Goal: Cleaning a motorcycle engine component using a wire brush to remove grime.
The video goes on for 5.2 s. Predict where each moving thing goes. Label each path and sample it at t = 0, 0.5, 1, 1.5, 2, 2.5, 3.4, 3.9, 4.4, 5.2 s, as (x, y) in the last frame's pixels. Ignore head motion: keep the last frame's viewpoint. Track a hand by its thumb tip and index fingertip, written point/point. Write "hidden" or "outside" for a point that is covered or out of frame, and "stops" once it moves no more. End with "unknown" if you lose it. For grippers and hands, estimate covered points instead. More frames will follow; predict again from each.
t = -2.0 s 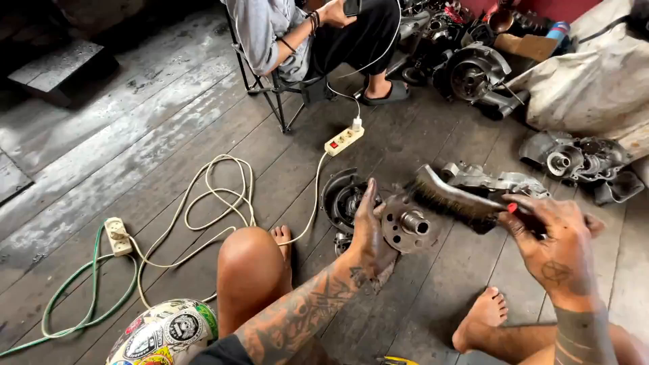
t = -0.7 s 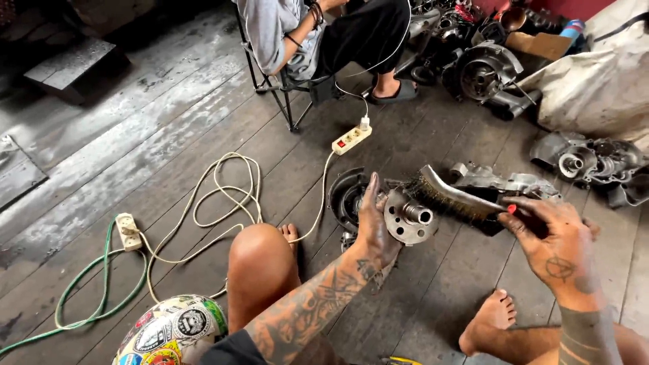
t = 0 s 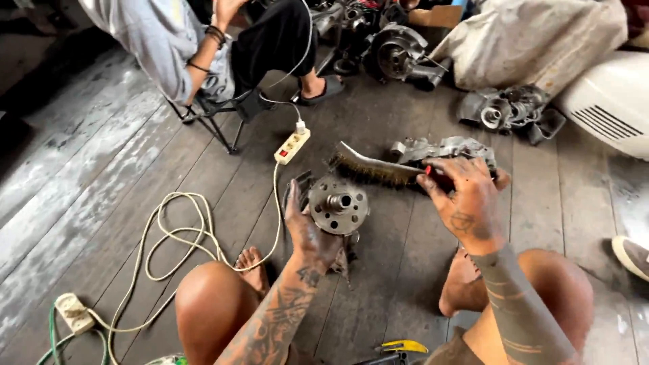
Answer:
red-handled wire brush: (404, 171) (399, 183) (415, 164) (410, 167) (391, 177) (397, 176) (415, 172) (417, 167) (432, 160) (415, 172)
perforated metal disc with shaft: (338, 206) (342, 209) (342, 204) (347, 206) (348, 207) (354, 208) (360, 209) (371, 209) (374, 200) (331, 163)
dark greasy rag: (342, 259) (347, 255) (347, 256) (373, 247) (371, 246) (363, 250) (359, 255) (361, 256) (365, 238) (322, 227)
left hand: (293, 183)/(335, 179) (293, 181)/(329, 176) (297, 186)/(334, 179) (306, 183)/(339, 176) (307, 179)/(338, 177) (301, 179)/(336, 172) (302, 175)/(350, 177) (319, 176)/(360, 167) (314, 176)/(328, 175) (276, 174)/(308, 150)
right hand: (417, 177)/(421, 165) (414, 185)/(422, 172) (429, 169)/(442, 158) (430, 170)/(441, 161) (410, 176)/(419, 166) (414, 174)/(427, 163) (434, 172)/(442, 164) (429, 171)/(440, 158) (444, 164)/(456, 149) (435, 187)/(423, 194)

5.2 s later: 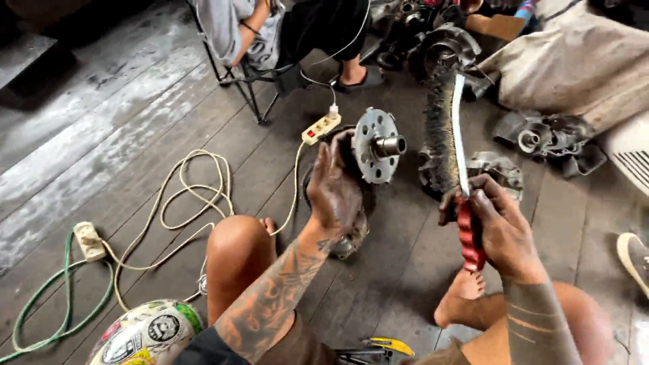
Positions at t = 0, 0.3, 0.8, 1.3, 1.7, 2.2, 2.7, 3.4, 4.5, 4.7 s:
red-handled wire brush: (458, 174) (455, 175) (495, 185) (450, 202) (487, 183) (442, 199) (438, 179) (463, 180) (463, 173) (466, 191)
perforated metal disc with shaft: (378, 147) (399, 151) (420, 166) (388, 119) (434, 152) (367, 123) (379, 129) (409, 154) (394, 129) (379, 122)
dark greasy rag: (355, 208) (376, 192) (384, 189) (390, 198) (405, 178) (364, 194) (370, 198) (376, 193) (387, 202) (404, 197)
left hand: (323, 147)/(357, 131) (339, 170)/(382, 138) (358, 165)/(401, 149) (318, 117)/(368, 98) (372, 143)/(420, 134) (290, 119)/(350, 97) (309, 123)/(360, 111) (347, 145)/(392, 138) (314, 117)/(377, 100) (298, 112)/(362, 95)
right hand: (476, 193)/(461, 198) (461, 213)/(466, 205) (496, 223)/(504, 221) (457, 235)/(469, 231) (480, 216)/(490, 215) (447, 228)/(464, 225) (435, 211)/(449, 207) (461, 212)/(480, 209) (466, 201)/(483, 197) (475, 216)/(490, 209)

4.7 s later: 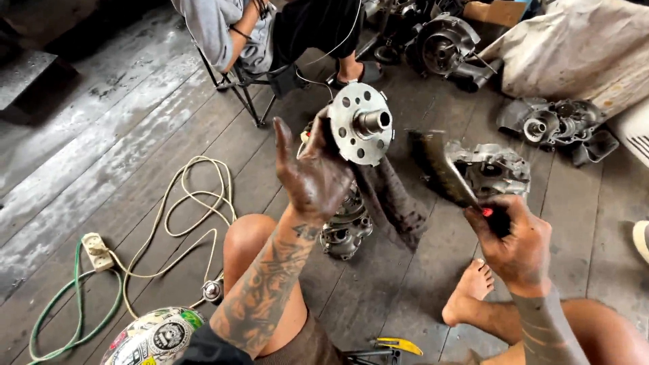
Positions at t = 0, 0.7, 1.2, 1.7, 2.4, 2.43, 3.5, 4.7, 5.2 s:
red-handled wire brush: (461, 188) (424, 186) (449, 181) (413, 207) (364, 198) (361, 202) (404, 201) (436, 193) (364, 177)
perforated metal disc with shaft: (361, 124) (356, 128) (396, 185) (291, 134) (311, 132) (305, 128) (362, 133) (335, 160) (337, 179)
dark greasy rag: (390, 201) (374, 206) (367, 213) (353, 220) (346, 187) (342, 186) (396, 198) (331, 193) (359, 236)
left hand: (276, 119)/(342, 97) (269, 128)/(328, 104) (334, 150)/(390, 158) (212, 137)/(272, 115) (237, 135)/(285, 108) (230, 134)/(278, 106) (298, 135)/(347, 113) (272, 176)/(315, 148) (275, 180)/(319, 152)
right hand: (471, 214)/(487, 206) (439, 214)/(452, 204) (453, 203)/(474, 198) (429, 229)/(438, 224) (374, 232)/(379, 228) (376, 235)/(381, 231) (413, 239)/(421, 242) (446, 224)/(451, 216) (378, 220)/(380, 179)

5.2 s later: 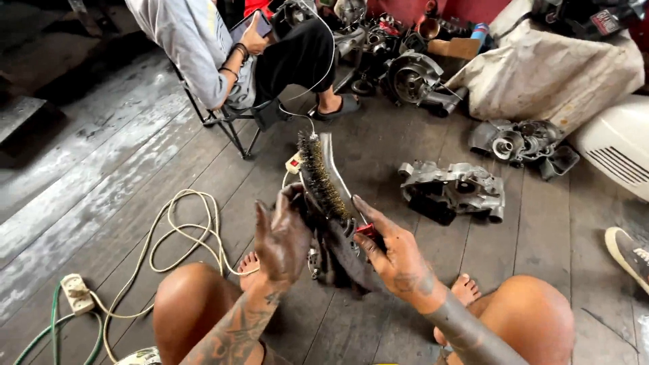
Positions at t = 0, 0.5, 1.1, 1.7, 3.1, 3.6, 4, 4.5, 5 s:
red-handled wire brush: (342, 198) (357, 217) (369, 187) (385, 215) (386, 200) (405, 225) (383, 262) (385, 270) (390, 265)
perforated metal disc with shaft: (316, 201) (246, 170) (331, 202) (284, 179) (339, 206) (370, 246) (372, 261) stops
dark greasy rag: (340, 253) (272, 216) (349, 254) (285, 217) (320, 253) (345, 285) (319, 296) (344, 290) (335, 284)
left hand: (257, 204)/(299, 177) (171, 200)/(226, 160) (260, 190)/(309, 175) (216, 181)/(265, 155) (270, 198)/(325, 166) (294, 197)/(352, 192) (319, 202)/(370, 212) (328, 206)/(379, 219) (329, 209)/(373, 212)
right hand: (357, 238)/(357, 199) (383, 243)/(369, 220) (386, 214)/(383, 192) (408, 246)/(396, 216) (408, 236)/(403, 209) (428, 228)/(412, 217) (401, 265)/(390, 245) (398, 274)/(392, 246) (402, 268)/(402, 231)

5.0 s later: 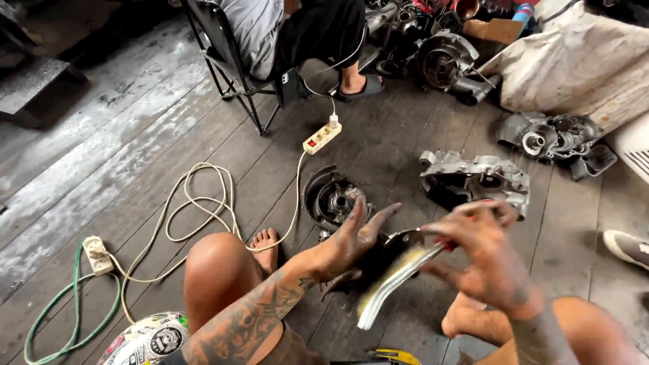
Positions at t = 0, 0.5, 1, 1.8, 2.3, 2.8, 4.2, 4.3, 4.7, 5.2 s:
red-handled wire brush: (414, 262) (416, 260) (419, 251) (471, 220) (478, 220) (485, 217) (444, 248) (481, 234) (461, 260) (467, 257)
perforated metal disc with shaft: (398, 255) (394, 255) (392, 251) (397, 247) (396, 245) (404, 240) (404, 253) (403, 248) (406, 260) (416, 261)
dark greasy rag: (355, 276) (360, 277) (355, 272) (358, 278) (358, 270) (368, 271) (374, 270) (370, 268) (381, 272) (389, 272)
left hand: (356, 199)/(399, 205) (337, 188)/(397, 205) (354, 201)/(394, 198) (362, 256)/(375, 189) (358, 196)/(400, 191) (372, 228)/(390, 192) (371, 233)/(398, 210) (363, 244)/(385, 206) (376, 230)/(402, 218) (386, 236)/(391, 210)
right hand: (426, 266)/(430, 227) (429, 263)/(437, 225) (435, 255)/(444, 217) (479, 229)/(491, 187) (485, 233)/(504, 190) (492, 231)/(521, 192) (457, 255)/(475, 217) (483, 236)/(508, 210) (454, 303)/(458, 256) (440, 302)/(462, 247)

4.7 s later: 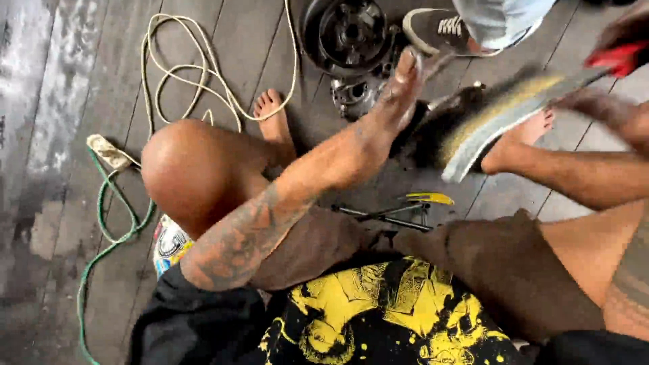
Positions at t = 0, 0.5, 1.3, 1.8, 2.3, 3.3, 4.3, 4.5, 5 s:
red-handled wire brush: (542, 96) (559, 93) (477, 133) (474, 125) (470, 109) (548, 27) (577, 15) (568, 18) (529, 40)
perforated metal disc with shaft: (448, 117) (464, 111) (455, 110) (448, 102) (434, 95) (459, 64) (470, 84) (457, 64) (447, 57)
dark greasy rag: (408, 140) (420, 134) (407, 141) (395, 146) (381, 147) (400, 127) (428, 152) (426, 145) (414, 148)
left hand: (396, 75)/(443, 40) (416, 78)/(424, 28) (412, 54)/(419, 2) (391, 57)/(413, 11) (360, 49)/outside outside outside outside outside
right hand: (517, 161)/(537, 89) (496, 167)/(554, 75) (514, 153)/(528, 97) (481, 157)/(521, 90) (481, 117)/(532, 25) (559, 40)/outside (593, 34)/outside (593, 27)/outside (539, 56)/outside

